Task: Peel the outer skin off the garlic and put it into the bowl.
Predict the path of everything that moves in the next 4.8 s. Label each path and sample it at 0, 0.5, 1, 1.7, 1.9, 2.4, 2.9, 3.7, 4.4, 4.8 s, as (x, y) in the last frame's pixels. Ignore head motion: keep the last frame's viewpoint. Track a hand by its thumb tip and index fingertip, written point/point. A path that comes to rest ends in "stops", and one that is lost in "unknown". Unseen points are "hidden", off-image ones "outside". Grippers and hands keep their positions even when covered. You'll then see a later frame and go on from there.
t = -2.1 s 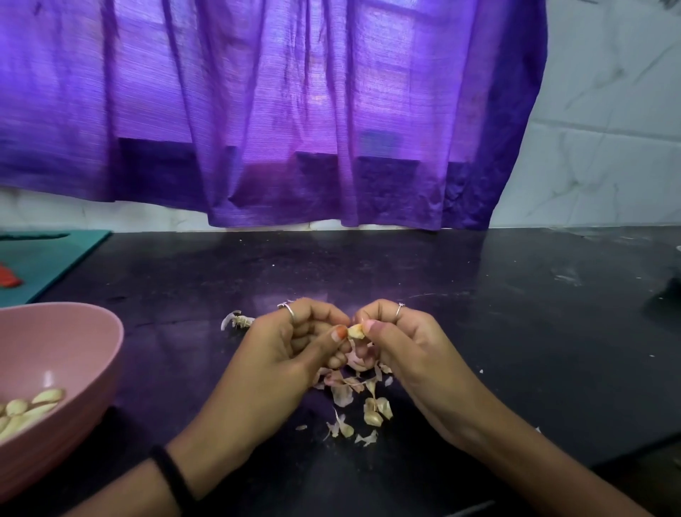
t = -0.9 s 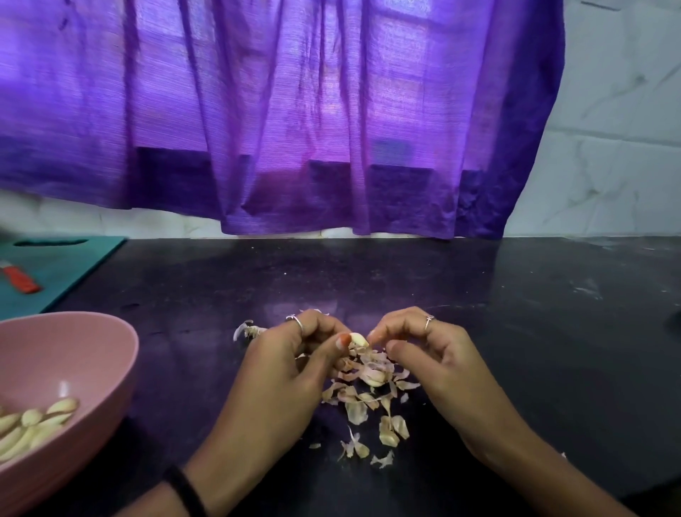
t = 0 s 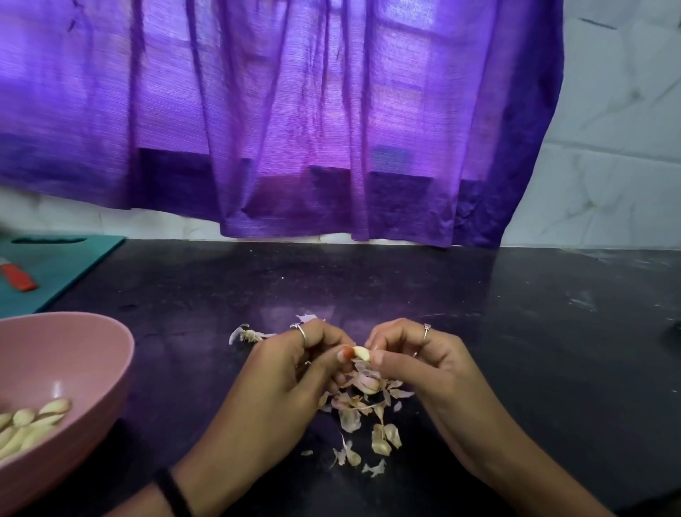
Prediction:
garlic clove: (361, 353) (367, 363) (357, 363) (357, 361) (357, 361) (365, 362) (368, 374) (328, 347) hidden hidden
left hand: (353, 349)/(362, 361) (357, 360)/(370, 368) (356, 352)/(369, 348) (360, 372)/(362, 341) (354, 363)/(363, 338) (358, 364)/(369, 344) (357, 373)/(372, 357) (331, 358)/(336, 330) (85, 301)/(104, 294) (102, 302)/(131, 278)
right hand: (370, 361)/(369, 367) (369, 359)/(367, 361) (365, 365)/(369, 371) (384, 351)/(403, 359) (391, 352)/(390, 347) (363, 370)/(362, 364) (371, 379)/(373, 381) (395, 351)/(404, 350) (400, 347)/(388, 354) (426, 342)/(394, 332)

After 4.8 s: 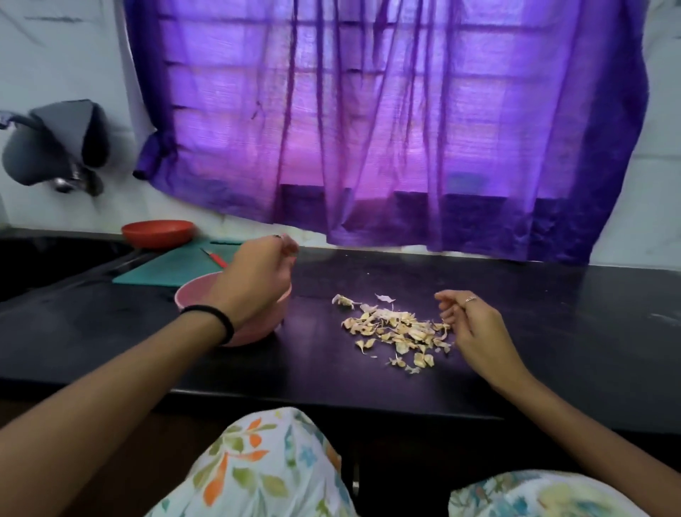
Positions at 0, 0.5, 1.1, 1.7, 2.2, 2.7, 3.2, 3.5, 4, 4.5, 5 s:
slender garlic clove: hidden hidden hidden (419, 320) (416, 315) (393, 301) (412, 304) (414, 304) (418, 304) stops
pale garlic husk piece: hidden hidden (418, 334) (429, 311) (436, 302) (438, 328) hidden hidden hidden hidden hidden
left hand: (285, 258)/(294, 249) (405, 317)/(412, 313) (395, 324)/(402, 327) (419, 329)/(423, 321) (412, 319)/(424, 316) (391, 303)/(400, 300) (415, 313)/(412, 311) (413, 315)/(418, 317) (399, 297)/(419, 297) (409, 305)/(420, 289) (413, 312)/(424, 307)
right hand: (459, 307)/(437, 300) (437, 318)/(421, 317) (421, 336)/(403, 325) (428, 320)/(421, 301) (435, 311)/(430, 292) (449, 323)/(423, 324) (414, 311)/(413, 306) (434, 308)/(428, 305) (437, 302)/(432, 305) (422, 306)/(416, 303) (422, 305)/(411, 289)

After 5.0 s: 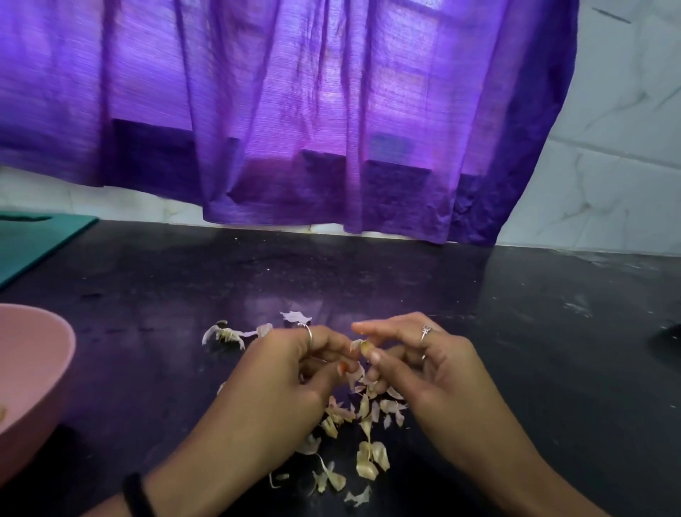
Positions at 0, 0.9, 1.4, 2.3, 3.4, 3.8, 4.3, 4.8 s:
slender garlic clove: (363, 348) (360, 345) (359, 344) (339, 345) (333, 357) stops
left hand: (348, 364)/(369, 358) (334, 348)/(351, 335) (374, 356)/(373, 351) (339, 338)/(348, 342) (325, 349)/(341, 339) (327, 349)/(340, 340) (324, 353)/(339, 344) (322, 354)/(338, 347)
right hand: (365, 354)/(347, 329) (393, 358)/(350, 349) (357, 355)/(358, 348) (394, 333)/(381, 331) (383, 356)/(381, 350) (369, 361)/(375, 361) (381, 358)/(379, 355) (387, 362)/(384, 355)

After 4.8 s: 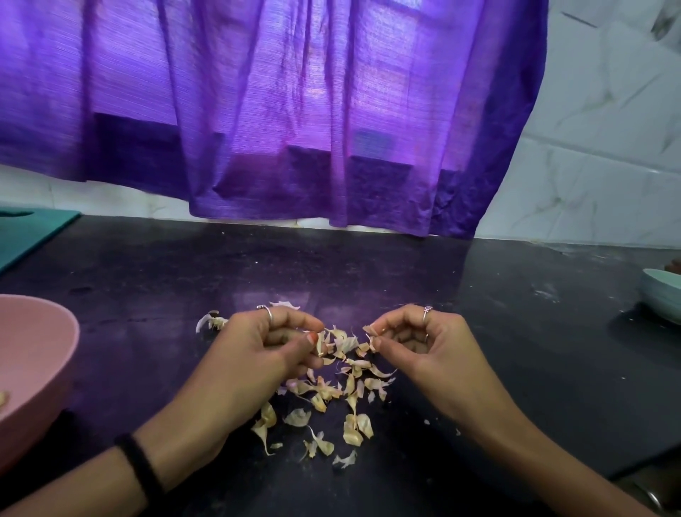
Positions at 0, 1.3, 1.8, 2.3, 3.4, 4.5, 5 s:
slender garlic clove: (320, 343) (327, 333) hidden hidden hidden (348, 340) (345, 341)
left hand: (311, 337)/(325, 329) (322, 326)/(334, 340) (325, 334)/(335, 343) (339, 354)/(349, 344) (327, 352)/(339, 342) (334, 352)/(367, 328) (350, 345)/(356, 347)
right hand: (371, 343)/(368, 335) (347, 361)/(326, 324) (354, 343)/(338, 305) (352, 342)/(345, 288) (383, 331)/(361, 296) (349, 341)/(351, 339) (339, 345)/(345, 347)

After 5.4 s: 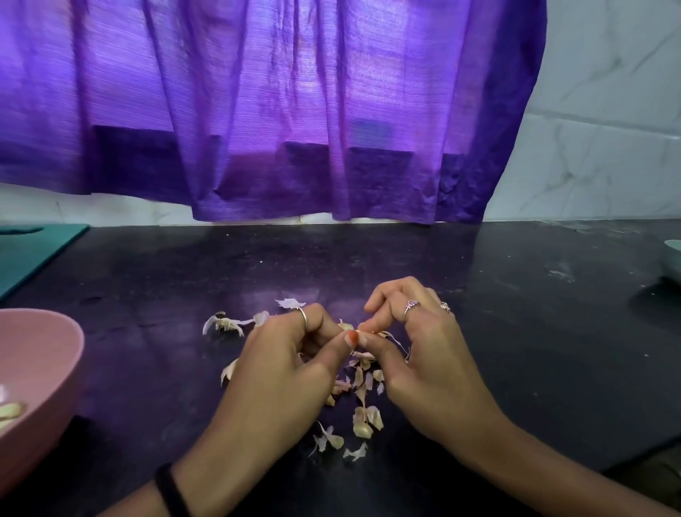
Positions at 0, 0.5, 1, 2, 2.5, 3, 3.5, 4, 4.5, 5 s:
slender garlic clove: (354, 334) (356, 340) hidden hidden (349, 336) (353, 335) (348, 341) (352, 349) (356, 340) (354, 334)
left hand: (356, 330)/(350, 358) (326, 346)/(334, 350) (336, 327)/(335, 344) (345, 332)/(353, 333) (354, 347)/(357, 340) (349, 344)/(362, 333) (334, 339)/(352, 342) (341, 346)/(359, 363) (316, 365)/(343, 347) (350, 338)/(356, 356)
right hand: (350, 332)/(359, 341) (351, 351)/(359, 359) (385, 309)/(385, 313) (380, 309)/(368, 342) (360, 334)/(350, 317) (359, 336)/(360, 345) (353, 341)/(349, 352) (366, 342)/(360, 350) (350, 343)/(351, 359) (357, 334)/(358, 338)

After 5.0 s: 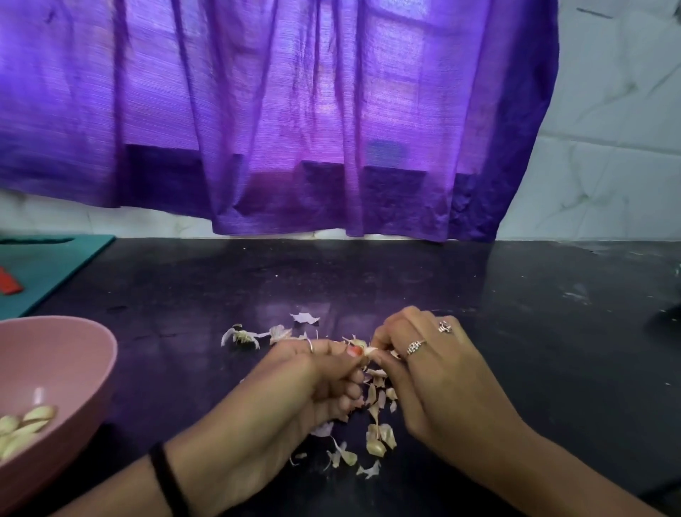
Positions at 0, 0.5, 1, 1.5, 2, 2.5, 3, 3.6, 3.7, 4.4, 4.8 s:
slender garlic clove: (369, 351) (361, 335) (365, 351) (370, 354) (372, 354) (370, 352) (370, 360) (372, 354) (366, 353) (100, 346) hidden
left hand: (365, 355)/(371, 373) (359, 347)/(372, 351) (368, 364)/(370, 355) (361, 353)/(371, 367) (359, 359)/(377, 365) (361, 356)/(375, 360) (359, 359)/(372, 364) (369, 353)/(376, 337) (370, 360)/(370, 334) (88, 352)/(79, 300) (49, 330)/(86, 275)
right hand: (372, 351)/(373, 355) (367, 346)/(367, 352) (366, 360)/(364, 356) (374, 352)/(373, 357) (377, 351)/(375, 356) (376, 352)/(376, 358) (372, 358)/(368, 365) (372, 351)/(373, 354) (372, 351)/(371, 355) (390, 339)/(376, 345) (395, 377)/(395, 366)

